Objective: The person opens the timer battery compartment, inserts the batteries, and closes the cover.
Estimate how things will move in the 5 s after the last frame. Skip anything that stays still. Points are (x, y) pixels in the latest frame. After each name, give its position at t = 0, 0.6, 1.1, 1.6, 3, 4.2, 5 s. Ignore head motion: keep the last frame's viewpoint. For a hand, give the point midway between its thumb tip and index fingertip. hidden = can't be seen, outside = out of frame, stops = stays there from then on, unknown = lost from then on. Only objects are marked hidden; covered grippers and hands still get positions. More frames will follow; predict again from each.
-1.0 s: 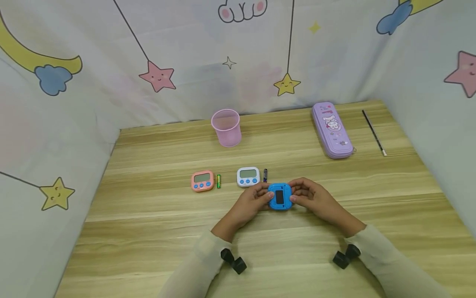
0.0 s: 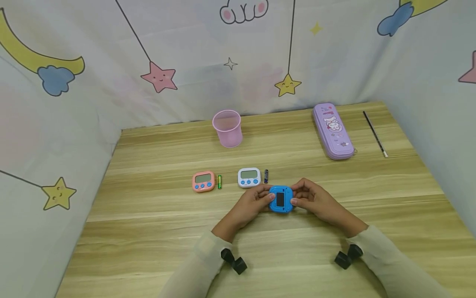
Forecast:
blue digital timer: (281, 199) (281, 199) (281, 198) (280, 197) (281, 193) (284, 186) (281, 187)

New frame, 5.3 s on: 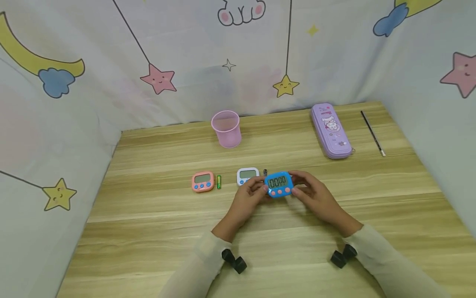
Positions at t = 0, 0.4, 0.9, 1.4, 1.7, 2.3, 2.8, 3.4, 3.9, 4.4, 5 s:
blue digital timer: (278, 185) (275, 182) (273, 181) (278, 181) (286, 175) (291, 177) (292, 178) stops
left hand: (264, 182) (260, 178) (258, 176) (260, 176) (251, 171) (244, 174) stops
right hand: (286, 181) (278, 181) (273, 180) (278, 180) (284, 175) (288, 177) (290, 177) (291, 175) stops

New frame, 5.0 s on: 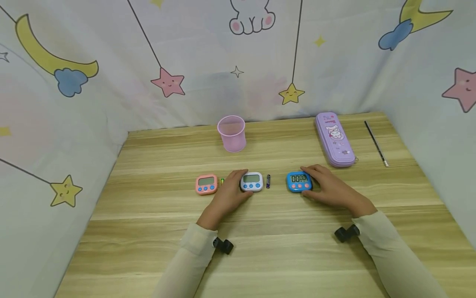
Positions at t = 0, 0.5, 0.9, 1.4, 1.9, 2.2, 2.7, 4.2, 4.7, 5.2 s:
white digital timer: (252, 181) (252, 179) (254, 177) (258, 175) (260, 174) (262, 173) (265, 175) (266, 181) stops
left hand: (246, 180) (247, 178) (248, 176) (253, 175) (255, 174) (256, 173) (259, 175) stops
right hand: (296, 180) (296, 176) (294, 173) (287, 177) (283, 176) (275, 173) (271, 174) (267, 180) (265, 182) (263, 184)

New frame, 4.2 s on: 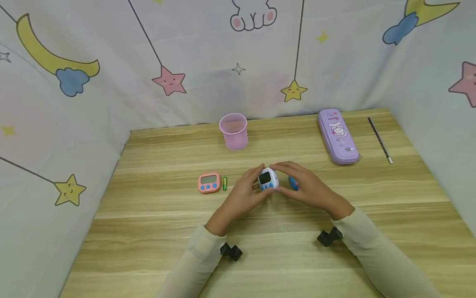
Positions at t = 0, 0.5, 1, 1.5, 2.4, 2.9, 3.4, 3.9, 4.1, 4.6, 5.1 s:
white digital timer: (268, 180) (268, 181) (267, 183) (266, 182) (266, 177) (267, 178) (268, 180) (270, 183) (270, 184) (265, 188) (258, 182)
white battery cover: hidden hidden hidden hidden hidden hidden hidden (277, 186) (277, 186) (273, 189) (266, 182)
left hand: (264, 176) (263, 173) (264, 175) (263, 175) (262, 172) (263, 173) (264, 173) (264, 174) (262, 175) (257, 178) (249, 175)
right hand: (269, 178) (267, 180) (266, 182) (265, 181) (266, 179) (266, 181) (266, 183) (268, 186) (268, 187) (266, 188) (259, 181)

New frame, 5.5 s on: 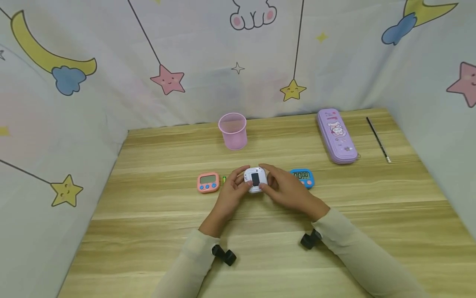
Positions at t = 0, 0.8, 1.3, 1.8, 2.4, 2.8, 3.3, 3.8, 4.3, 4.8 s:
white battery cover: (263, 178) (268, 181) (268, 183) (268, 184) (268, 184) (266, 182) (264, 182) (264, 183) (263, 186) (266, 206)
right hand: (255, 175) (260, 172) (260, 174) (260, 174) (261, 174) (259, 174) (259, 176) (261, 177) (260, 179) (261, 199)

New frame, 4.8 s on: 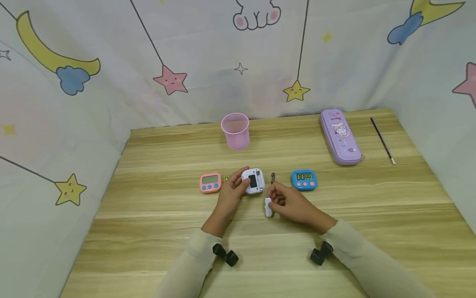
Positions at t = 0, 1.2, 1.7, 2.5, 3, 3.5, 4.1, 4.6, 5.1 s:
right hand: (263, 199) (262, 204) (262, 203) (263, 199) (266, 174) (267, 177) (266, 180) (265, 181) (258, 182)

